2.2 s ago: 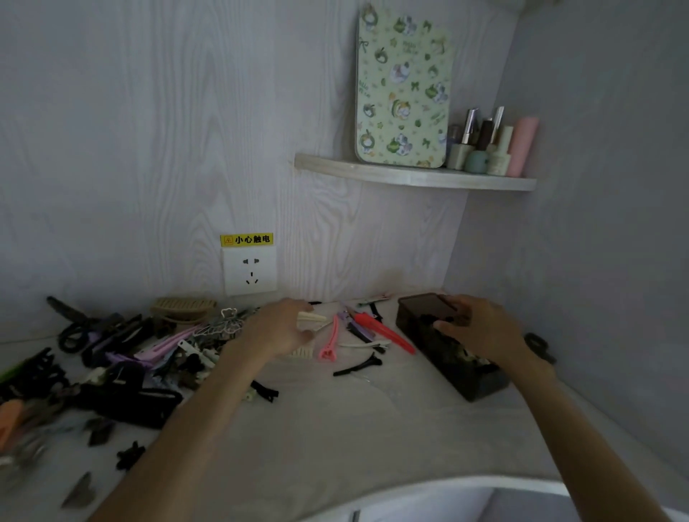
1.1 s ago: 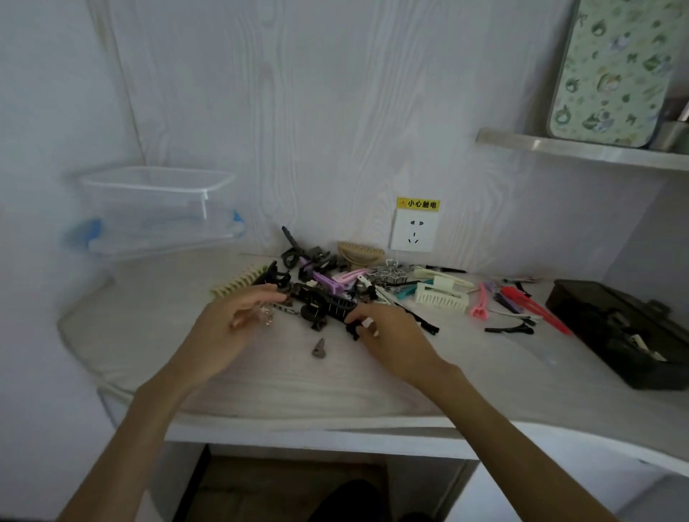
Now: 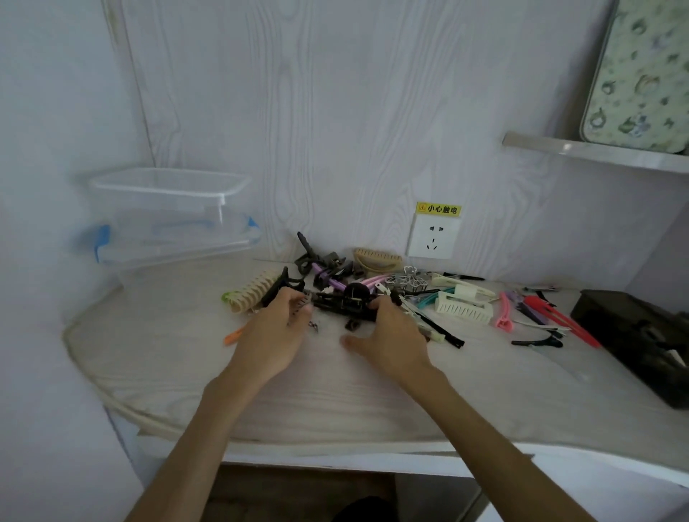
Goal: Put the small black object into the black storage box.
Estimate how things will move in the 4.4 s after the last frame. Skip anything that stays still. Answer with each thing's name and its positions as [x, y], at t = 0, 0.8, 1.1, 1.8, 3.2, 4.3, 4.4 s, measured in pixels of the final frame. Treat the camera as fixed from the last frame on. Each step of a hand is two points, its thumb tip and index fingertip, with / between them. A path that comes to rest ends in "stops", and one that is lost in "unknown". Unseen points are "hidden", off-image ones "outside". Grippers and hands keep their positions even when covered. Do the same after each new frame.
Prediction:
small black claw clip: hidden [378, 330] [487, 340] hidden hidden hidden hidden
left hand: [309, 301]/[306, 293] [347, 294]/[352, 291] [419, 269]/[422, 261] [619, 325]/[636, 311] [394, 314]/[404, 298] [616, 312]/[628, 308] [600, 316]/[624, 305]
right hand: [340, 336]/[367, 305] [360, 323]/[381, 316] [461, 304]/[462, 322] outside/[671, 309] [409, 308]/[403, 300] [669, 331]/[660, 298] [688, 333]/[675, 296]

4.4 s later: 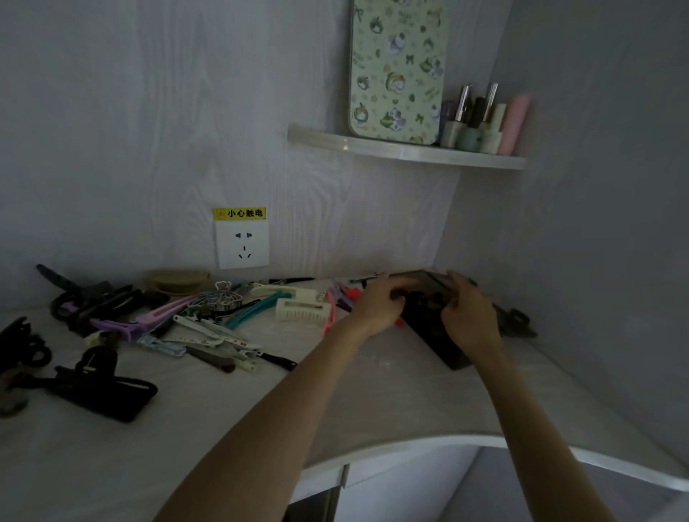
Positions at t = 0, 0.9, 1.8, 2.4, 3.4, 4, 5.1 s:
small brown claw clip: hidden hidden [211, 319] [280, 259] hidden hidden hidden
small white claw clip: hidden hidden [87, 342] [87, 342] [87, 342] hidden [220, 290]
left hand: [397, 299]/[415, 284] [156, 314]/[172, 318] [176, 320]/[197, 317] [232, 312]/[254, 298] [31, 350]/[64, 339] [125, 328]/[117, 323] [227, 291]/[233, 285]
right hand: [455, 302]/[446, 270] [223, 316]/[232, 317] [210, 316]/[212, 314] [284, 256]/[281, 256] [74, 356]/[67, 330] [135, 294]/[130, 297] [284, 284]/[278, 290]

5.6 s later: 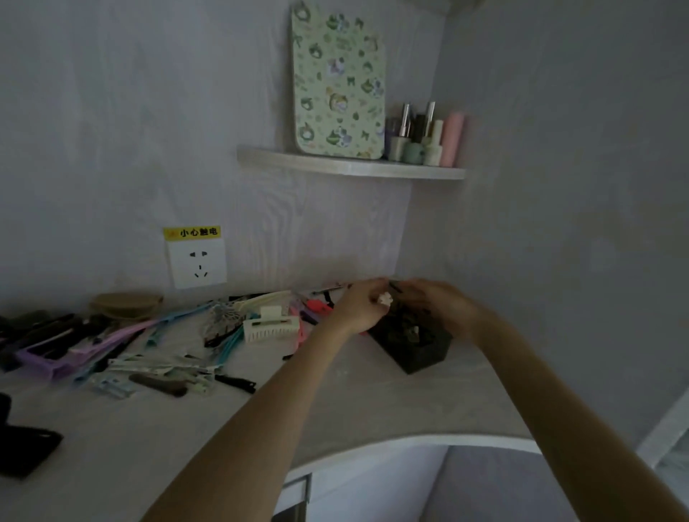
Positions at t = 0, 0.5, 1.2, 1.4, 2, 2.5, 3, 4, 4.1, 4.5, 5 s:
large black looped hair clip: [24, 447] [24, 447] [130, 395] [160, 401] stops
left hand: [383, 306]/[396, 290] [214, 345]/[235, 329] outside outside outside [10, 395]/[11, 378] outside [353, 290]/[351, 278] [374, 292]/[372, 280] [348, 308]/[357, 288] [56, 316]/[80, 300]
right hand: [402, 281]/[391, 290] [262, 295]/[249, 297] [61, 394]/[68, 390] outside outside [81, 307]/[94, 318] [80, 326]/[96, 326] [398, 279]/[394, 292] [404, 283]/[394, 294] [403, 273]/[391, 283] [166, 296]/[156, 300]

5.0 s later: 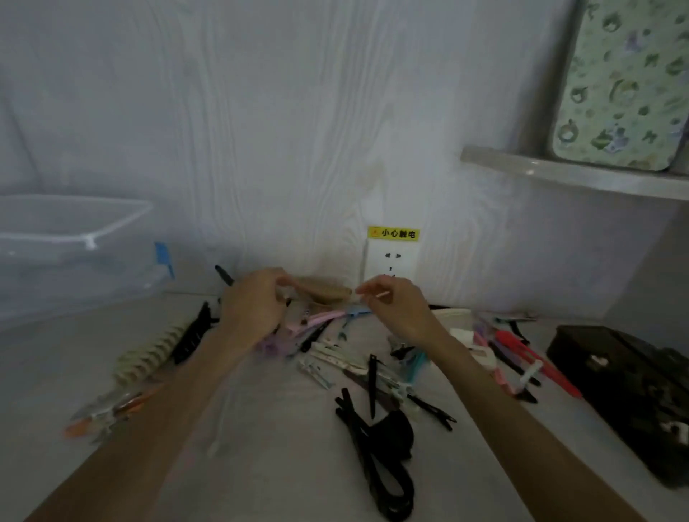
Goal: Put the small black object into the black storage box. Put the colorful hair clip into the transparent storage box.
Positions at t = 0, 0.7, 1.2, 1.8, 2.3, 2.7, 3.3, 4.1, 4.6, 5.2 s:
clear box with white-rimmed lid: [67, 231] [67, 231] [67, 231] [62, 238] [209, 221] [263, 327] [248, 393] [257, 394] [257, 394] [242, 394]
tan claw clip: [321, 291] hidden hidden [350, 303] stops
left hand: [279, 293]/[294, 281] [210, 316]/[229, 285] [165, 242]/[192, 227] outside [121, 212]/[124, 227] [186, 362]/[185, 357] [157, 450]/[149, 454] [221, 447]/[179, 371] [215, 471]/[220, 369] [163, 275]/[154, 294]
right hand: [364, 294]/[355, 296] [351, 325]/[321, 299] [300, 287]/[284, 289] [122, 227]/[155, 236] [264, 223]/[264, 272] [280, 335]/[277, 384] [280, 403]/[281, 463] [275, 429]/[268, 476] [278, 427]/[292, 466] [336, 410]/[326, 385]

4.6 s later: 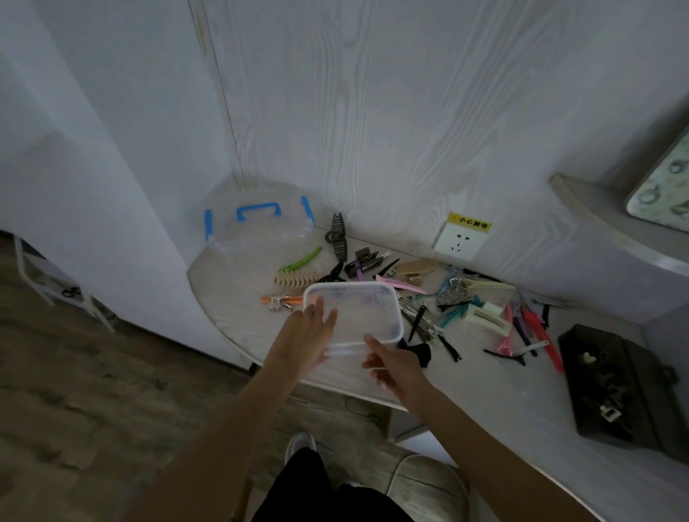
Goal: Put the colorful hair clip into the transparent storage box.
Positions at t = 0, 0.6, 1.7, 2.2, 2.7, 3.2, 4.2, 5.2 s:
clear box with white-rimmed lid: [353, 317] [347, 317] [348, 313] [348, 313] [348, 313] [346, 315] [342, 294] [342, 294]
long orange hair clip: [283, 301] [283, 301] [283, 301] [283, 301] [283, 301] [282, 305] [341, 304] [341, 304]
silver metal claw clip: [278, 303] [278, 303] [278, 303] [265, 295] [244, 292] stops
slim white hair clip: hidden hidden hidden [413, 257] [338, 287] [334, 300] stops
left hand: [331, 347]/[337, 300] [322, 262]/[311, 260] [273, 306]/[268, 296] [260, 292]/[260, 290] [254, 293]/[245, 286] [267, 312]/[269, 312] [415, 308]/[417, 306] [421, 309]/[420, 306]
right hand: [362, 339]/[366, 358] [392, 337]/[390, 320] [395, 297]/[398, 303] [412, 263]/[414, 265] [355, 287]/[346, 282] [355, 344]/[351, 339] [449, 337]/[458, 332] [464, 334]/[459, 334]

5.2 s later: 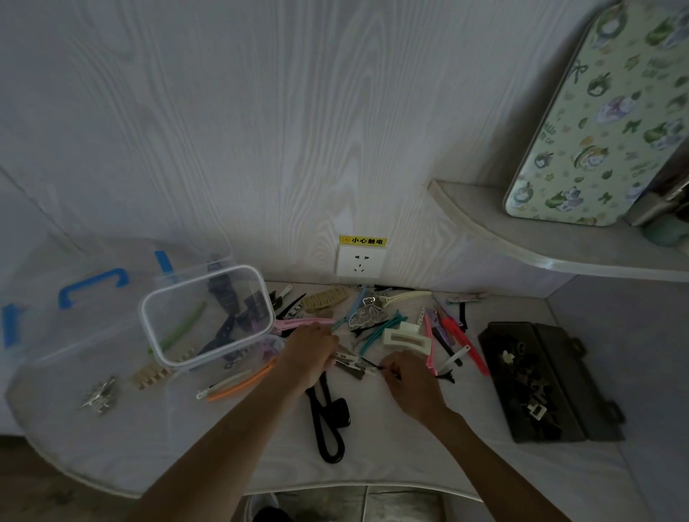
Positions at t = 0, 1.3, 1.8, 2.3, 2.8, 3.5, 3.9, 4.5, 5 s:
long purple hair clip: hidden hidden hidden hidden hidden [242, 337] [242, 337] [242, 337] [256, 333]
long light pink hair clip: [304, 323] [304, 323] [304, 323] [304, 323] [304, 323] [304, 323] [304, 323] [308, 345] [330, 324]
cream hair clip: hidden hidden [316, 348] [310, 340] [209, 370] [225, 406] stops
pale green hair clip: hidden hidden hidden [367, 365] [289, 339] [223, 417] stops
left hand: [334, 351]/[333, 346] [309, 352]/[319, 344] [292, 339]/[302, 326] [297, 330]/[297, 328] [196, 377]/[201, 384] [220, 362]/[227, 361] [270, 333]/[255, 328] [281, 342]/[279, 337] [238, 348]/[243, 338]
right hand: [386, 365]/[381, 365] [355, 406]/[337, 359] [353, 384]/[341, 361] [366, 348]/[359, 350] [283, 317]/[276, 338] [294, 351]/[274, 346] [307, 338]/[292, 300] [333, 361]/[317, 349] [322, 325]/[317, 321]

